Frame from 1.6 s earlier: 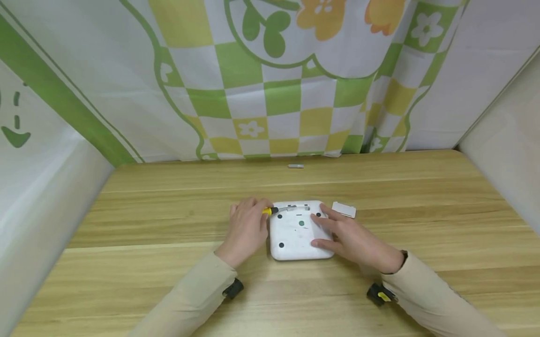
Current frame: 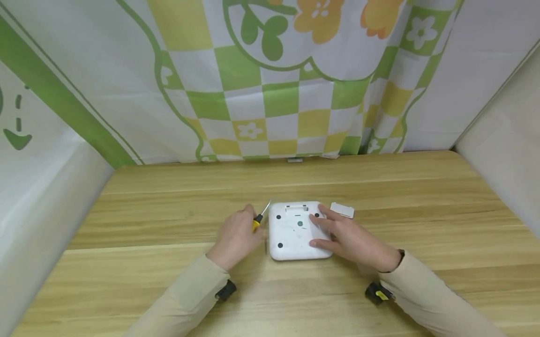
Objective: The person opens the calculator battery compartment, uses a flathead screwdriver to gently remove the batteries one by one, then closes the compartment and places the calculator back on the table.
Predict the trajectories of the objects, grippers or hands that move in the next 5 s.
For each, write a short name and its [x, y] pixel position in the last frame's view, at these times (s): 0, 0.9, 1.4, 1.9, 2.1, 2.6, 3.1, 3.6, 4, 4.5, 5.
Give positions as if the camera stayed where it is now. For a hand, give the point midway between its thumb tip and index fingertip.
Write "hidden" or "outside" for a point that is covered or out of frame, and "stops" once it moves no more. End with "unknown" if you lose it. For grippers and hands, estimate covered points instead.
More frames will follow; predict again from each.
yellow-handled screwdriver: [256, 222] [238, 228] [230, 230] stops
left hand: [251, 223] [233, 228] [227, 229] [225, 229] [224, 230] [225, 230] [236, 221] [258, 224] [266, 224] [276, 224] [278, 226]

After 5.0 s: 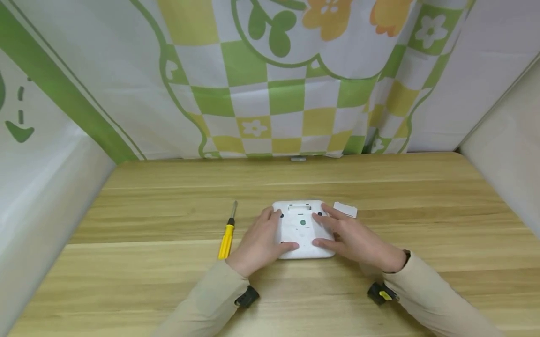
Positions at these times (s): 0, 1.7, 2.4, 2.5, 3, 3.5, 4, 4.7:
white battery cover: [346, 210] [341, 211] [338, 207] [338, 206] [326, 204] [315, 206] [303, 207] [296, 208]
right hand: [306, 227] [331, 212] [330, 209] [330, 208] [316, 207] [308, 208] [296, 211] [291, 210]

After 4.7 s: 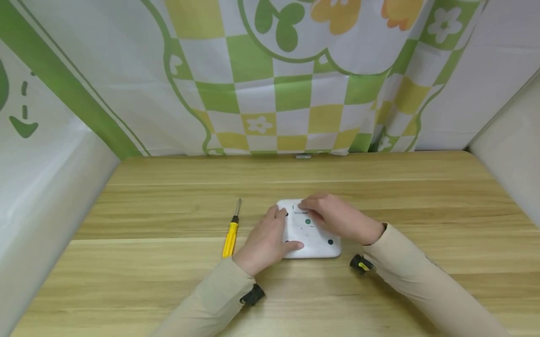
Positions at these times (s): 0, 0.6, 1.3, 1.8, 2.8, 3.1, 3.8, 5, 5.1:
right hand: [296, 209] [296, 210] [298, 212] [299, 214] [307, 220] [308, 221] [308, 220] [305, 214] [305, 214]

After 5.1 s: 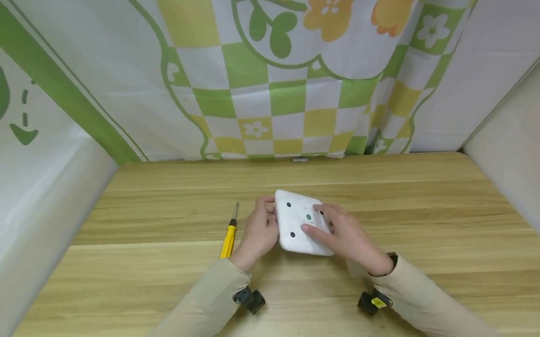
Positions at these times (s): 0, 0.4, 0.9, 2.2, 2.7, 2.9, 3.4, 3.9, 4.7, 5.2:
left hand: [268, 206] [272, 206] [281, 208] [292, 205] [292, 208] [292, 209] [286, 212] [284, 212] [275, 211] [273, 211]
right hand: [301, 216] [302, 214] [300, 212] [296, 202] [306, 203] [308, 206] [315, 207] [316, 205] [321, 206] [322, 209]

